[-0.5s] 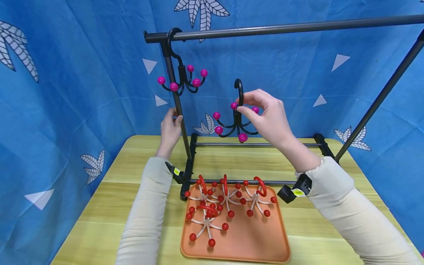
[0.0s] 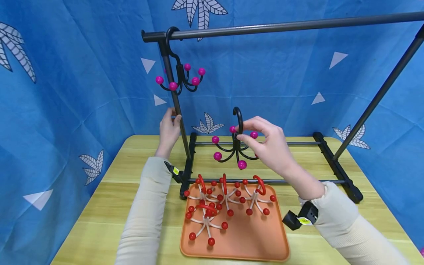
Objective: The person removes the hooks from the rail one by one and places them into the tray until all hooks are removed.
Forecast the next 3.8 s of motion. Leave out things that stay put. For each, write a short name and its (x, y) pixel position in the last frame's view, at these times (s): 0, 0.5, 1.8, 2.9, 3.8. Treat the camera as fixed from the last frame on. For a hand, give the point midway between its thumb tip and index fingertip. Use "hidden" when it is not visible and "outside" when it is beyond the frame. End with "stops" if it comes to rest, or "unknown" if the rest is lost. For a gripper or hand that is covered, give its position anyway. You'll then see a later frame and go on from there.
black multi-prong hook with pink balls: (237, 143) (235, 175) (236, 215) (232, 222) (233, 222)
right hand: (238, 133) (239, 167) (240, 211) (241, 211) (230, 139)

